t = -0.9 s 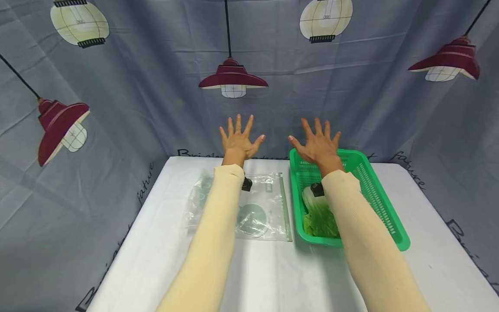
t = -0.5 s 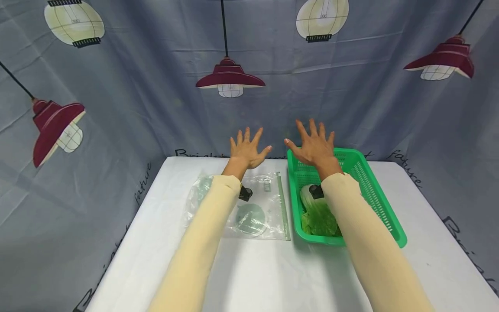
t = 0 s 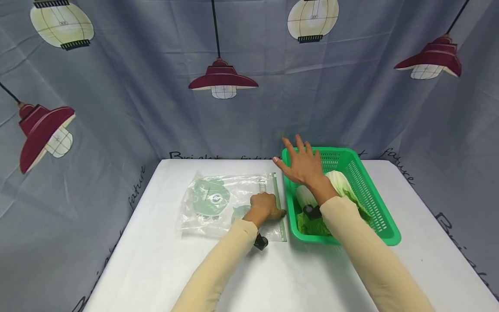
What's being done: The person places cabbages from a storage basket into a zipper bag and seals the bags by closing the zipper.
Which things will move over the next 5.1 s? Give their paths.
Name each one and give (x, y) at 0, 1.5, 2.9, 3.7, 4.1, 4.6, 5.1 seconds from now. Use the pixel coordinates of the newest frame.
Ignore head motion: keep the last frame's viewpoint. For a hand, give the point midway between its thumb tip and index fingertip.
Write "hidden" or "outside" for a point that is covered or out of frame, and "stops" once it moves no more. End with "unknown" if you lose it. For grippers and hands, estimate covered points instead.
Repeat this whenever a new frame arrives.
clear plastic zipper bag: (232, 207) (220, 203) (213, 206) stops
small napa cabbage: (310, 213) (310, 213) (310, 213) (310, 213) (310, 213) (312, 207) (303, 191)
left hand: (282, 208) (265, 209) (246, 199) stops
right hand: (285, 148) (267, 198) (255, 227) (268, 221) (316, 205) (322, 203) (312, 188)

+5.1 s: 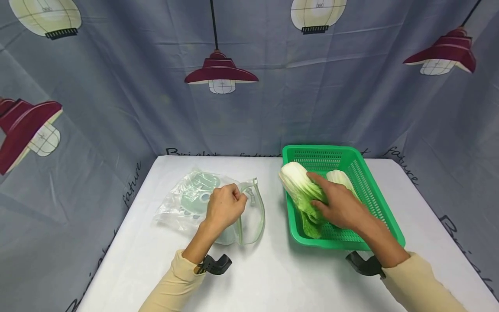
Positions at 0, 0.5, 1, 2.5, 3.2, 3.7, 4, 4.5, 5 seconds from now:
clear plastic zipper bag: (207, 206) (204, 206) (205, 201) (207, 199) (234, 201) (234, 180) (240, 176) (257, 179) (283, 183)
small napa cabbage: (305, 195) (270, 217) (241, 221) (235, 200) (233, 205) (228, 194) (232, 194) (242, 196) (263, 195)
left hand: (244, 199) (242, 197) (243, 199) (245, 199) (232, 174) (211, 148) (210, 138) (248, 137) (286, 141)
right hand: (314, 190) (275, 208) (247, 208) (258, 203) (273, 207) (281, 163) (290, 148) (329, 165) (349, 193)

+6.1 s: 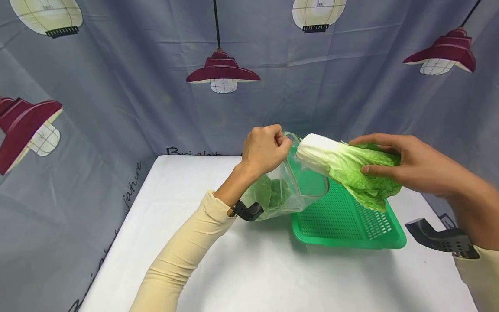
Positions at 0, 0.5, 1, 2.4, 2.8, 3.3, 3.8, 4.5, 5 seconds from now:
clear plastic zipper bag: (284, 185) (279, 188) (280, 190) (266, 182) (267, 179) (276, 179) (280, 174) (270, 176) (269, 178)
small napa cabbage: (267, 194) (265, 197) (258, 199) hidden hidden (267, 208) (260, 198) (249, 198) (244, 200)
small napa cabbage: (349, 167) (314, 174) (307, 181) (261, 166) (266, 166) (281, 168) (284, 169) (277, 173) (272, 175)
left hand: (285, 143) (286, 145) (281, 144) (233, 143) (242, 137) (269, 120) (261, 124) (219, 133) (220, 135)
right hand: (361, 157) (315, 162) (338, 150) (307, 157) (273, 203) (303, 191) (329, 169) (337, 140) (231, 131)

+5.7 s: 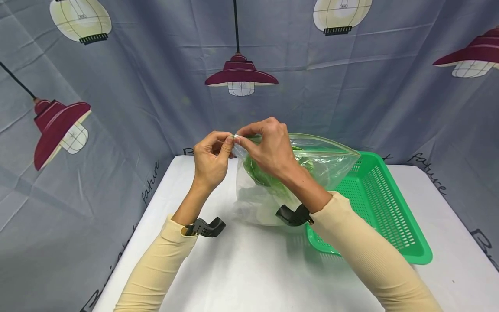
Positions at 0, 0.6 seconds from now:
right hand: (240, 137) (264, 142)

